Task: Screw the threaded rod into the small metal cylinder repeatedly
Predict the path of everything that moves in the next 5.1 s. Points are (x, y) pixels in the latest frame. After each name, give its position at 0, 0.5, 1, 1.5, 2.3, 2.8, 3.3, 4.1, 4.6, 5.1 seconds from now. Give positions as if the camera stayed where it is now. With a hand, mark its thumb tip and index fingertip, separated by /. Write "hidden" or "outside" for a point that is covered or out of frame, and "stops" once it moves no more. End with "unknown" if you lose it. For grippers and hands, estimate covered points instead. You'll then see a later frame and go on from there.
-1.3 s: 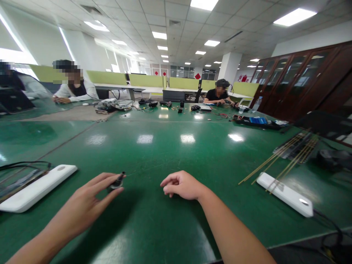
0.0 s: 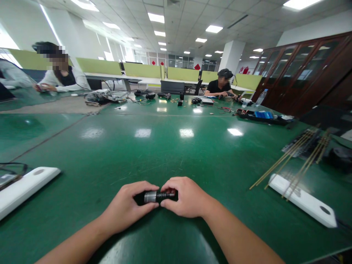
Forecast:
left hand: (157, 203)/(159, 192) (157, 202)/(159, 192) (156, 203)/(158, 192) (154, 203)/(157, 190) stops

